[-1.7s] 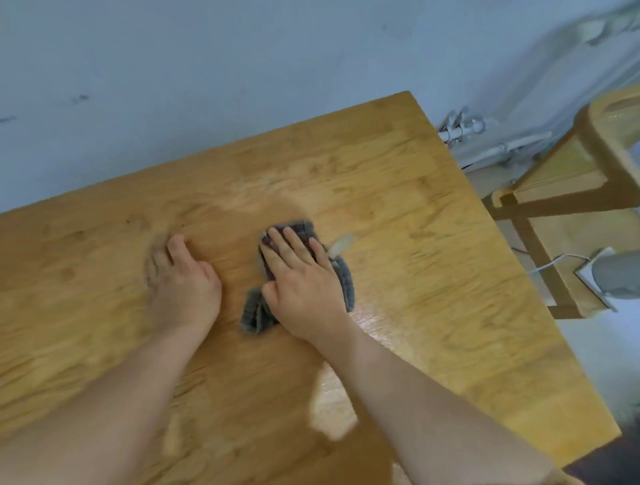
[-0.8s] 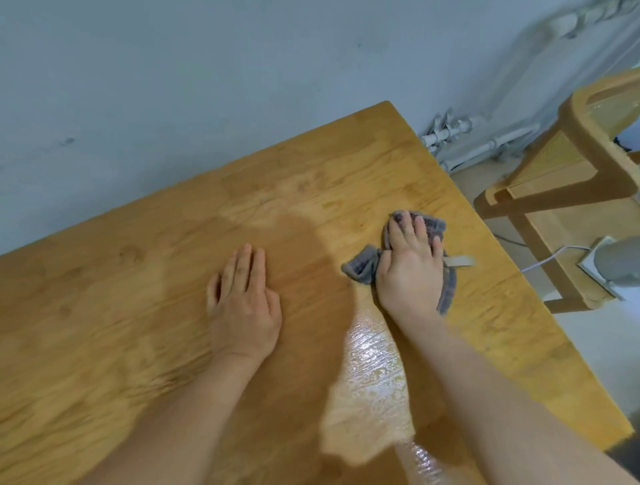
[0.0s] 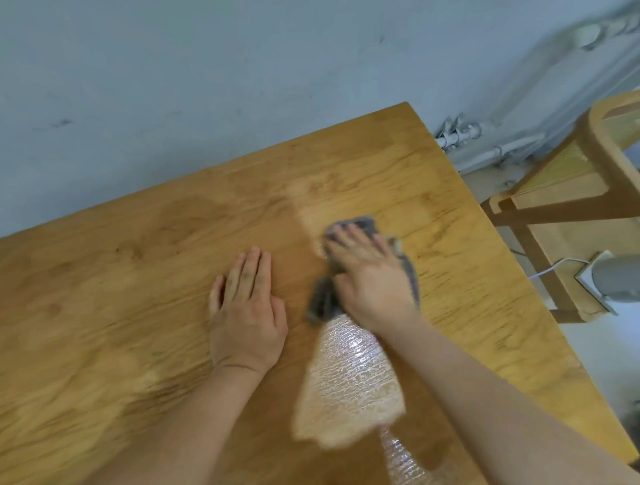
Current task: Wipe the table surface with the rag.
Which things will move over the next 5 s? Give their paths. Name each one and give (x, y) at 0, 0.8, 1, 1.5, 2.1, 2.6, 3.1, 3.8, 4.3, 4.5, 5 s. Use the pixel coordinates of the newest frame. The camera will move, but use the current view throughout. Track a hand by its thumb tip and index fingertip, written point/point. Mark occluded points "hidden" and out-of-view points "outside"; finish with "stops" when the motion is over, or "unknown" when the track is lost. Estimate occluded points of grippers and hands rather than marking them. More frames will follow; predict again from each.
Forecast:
gray striped rag: (364, 268) (421, 234) (363, 268) (416, 192) (305, 170) (258, 176) (408, 174) (377, 125) (394, 183) (377, 128) (399, 140)
left hand: (271, 294)/(263, 257) (272, 293)/(262, 255) (273, 300)/(262, 260) (282, 251)/(270, 222) (276, 251)/(265, 226) (276, 250)/(264, 233) (276, 253)/(264, 231) (333, 238)/(316, 205) stops
right hand: (343, 271)/(331, 240) (398, 222)/(409, 193) (334, 281)/(327, 245) (391, 185)/(405, 156) (280, 173)/(280, 144) (231, 181)/(226, 156) (384, 167)/(395, 142) (356, 115)/(357, 109) (370, 192)/(361, 160) (359, 119)/(359, 113) (409, 124)/(422, 106)

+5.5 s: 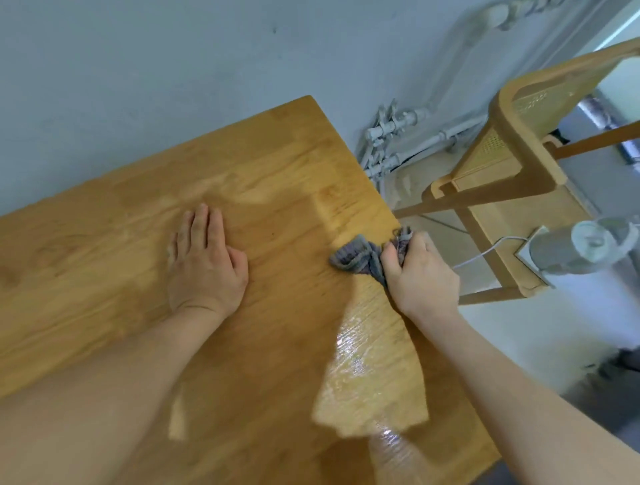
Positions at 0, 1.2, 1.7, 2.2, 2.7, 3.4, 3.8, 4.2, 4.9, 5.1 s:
gray striped rag: (375, 255) (286, 114) (381, 247) (480, 396) (462, 365) (485, 401) (445, 441) (479, 419) (393, 467) outside
left hand: (229, 246)/(213, 211) (336, 286)/(320, 243) (333, 285)/(318, 244) (354, 310)/(342, 267) (415, 375)/(406, 325) (406, 371)/(403, 320) (405, 370)/(405, 321) outside/(332, 451) outside/(330, 449) outside/(329, 453)
right hand: (389, 243)/(407, 254) (293, 98)/(310, 111) (390, 232)/(393, 257) (496, 378)/(499, 414) (472, 345)/(483, 375) (521, 410)/(499, 404) (464, 460)/(448, 442) (506, 433)/(483, 424) outside/(428, 472) outside

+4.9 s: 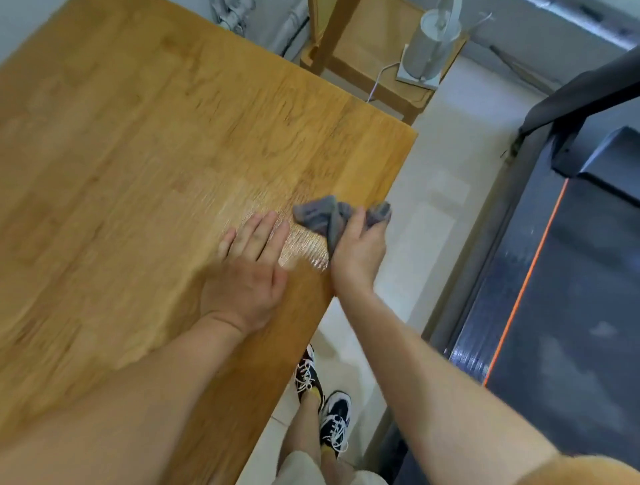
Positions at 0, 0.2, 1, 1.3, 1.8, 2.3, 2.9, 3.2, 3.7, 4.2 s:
gray striped rag: (340, 218) (312, 294) (334, 247) (328, 264) (270, 380) (283, 344) (243, 412) outside outside outside
left hand: (278, 262)/(281, 224) (275, 261)/(281, 224) (271, 261)/(279, 221) (267, 262)/(278, 223) (268, 255)/(278, 220) outside/(123, 450) outside/(119, 449) outside/(123, 445) outside outside
right hand: (363, 210)/(367, 209) (320, 286)/(331, 269) (330, 241)/(340, 235) (331, 257)/(321, 262) (267, 374)/(253, 384) (287, 349)/(282, 351) (249, 406)/(239, 421) outside outside outside

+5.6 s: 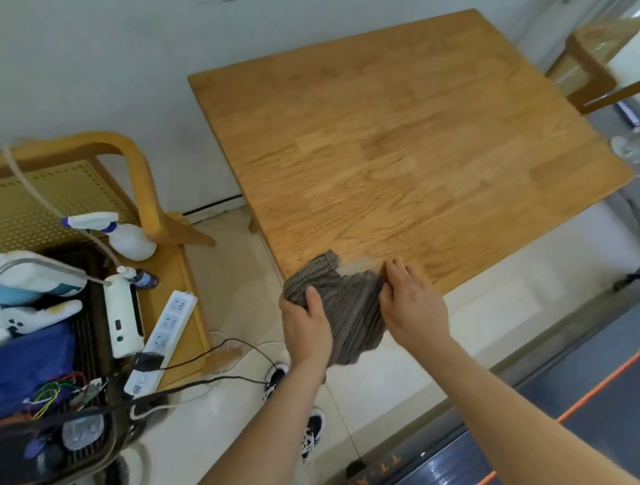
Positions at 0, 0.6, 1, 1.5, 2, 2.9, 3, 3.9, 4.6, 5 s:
gray striped rag: (340, 305) (332, 291) (280, 194) (243, 121) (239, 95) (363, 91) (344, 112) (329, 79) (280, 78) (289, 73)
left hand: (307, 284)/(290, 289) (311, 276)/(286, 273) (245, 161)/(231, 175) (211, 89)/(201, 109) (222, 73)/(193, 69) (338, 67)/(315, 56) (297, 95)/(270, 79) (257, 130)/(229, 110) (261, 115)/(233, 104) (258, 120)/(240, 98)
right hand: (388, 281)/(388, 273) (370, 290)/(390, 266) (341, 237)/(352, 215) (310, 153)/(311, 133) (310, 151)/(312, 132) (388, 87)/(375, 75) (376, 106)/(362, 103) (309, 90)/(296, 76) (238, 60)/(247, 71) (251, 51)/(261, 69)

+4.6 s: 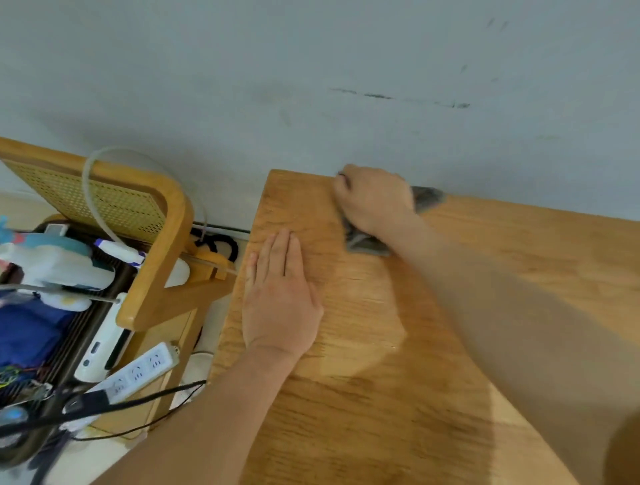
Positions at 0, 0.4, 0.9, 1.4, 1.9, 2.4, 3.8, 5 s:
gray striped rag: (385, 215) (403, 214) (609, 249) outside (590, 252) (570, 251) outside outside
left hand: (304, 278)/(290, 234) (303, 275)/(301, 232) (509, 298)/(494, 249) (519, 293)/(496, 246) (518, 296)/(492, 250) (518, 293)/(494, 250) outside outside
right hand: (340, 176)/(350, 186) (362, 173)/(370, 191) (572, 199)/(567, 222) (621, 205)/(616, 232) (559, 208)/(544, 212) (534, 209)/(523, 202) outside outside

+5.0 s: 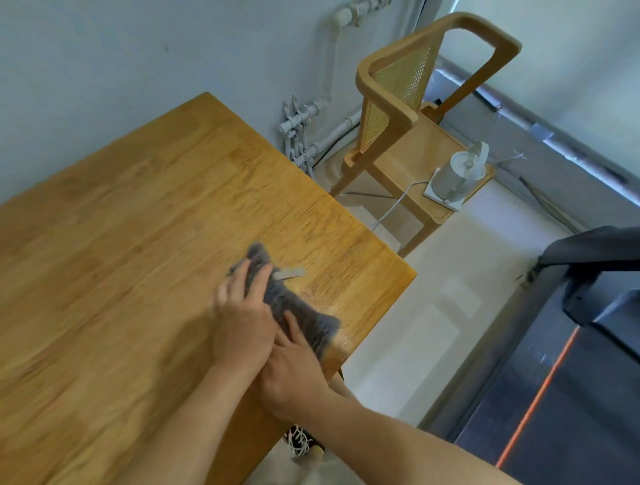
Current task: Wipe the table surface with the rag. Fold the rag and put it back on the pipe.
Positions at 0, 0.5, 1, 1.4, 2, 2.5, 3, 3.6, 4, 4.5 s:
gray striped rag: (283, 300) (318, 282) (305, 311) (309, 331) (154, 113) (259, 296) (273, 316) (269, 305) (269, 311) (325, 223)
left hand: (259, 305)/(268, 269) (284, 282)/(281, 253) (267, 350)/(259, 325) (241, 332)/(240, 331) (38, 189)/(32, 176) (231, 388)/(237, 372) (208, 358)/(211, 348) (192, 314)/(188, 300) (200, 335)/(188, 329) (231, 223)/(239, 221)
right hand: (243, 365)/(235, 331) (294, 301)/(294, 273) (316, 334)/(293, 318) (351, 290)/(344, 292) (283, 107)/(277, 103) (375, 304)/(354, 310) (341, 263)/(335, 272) (311, 246)/(300, 235) (326, 265)/(323, 257) (407, 176)/(430, 163)

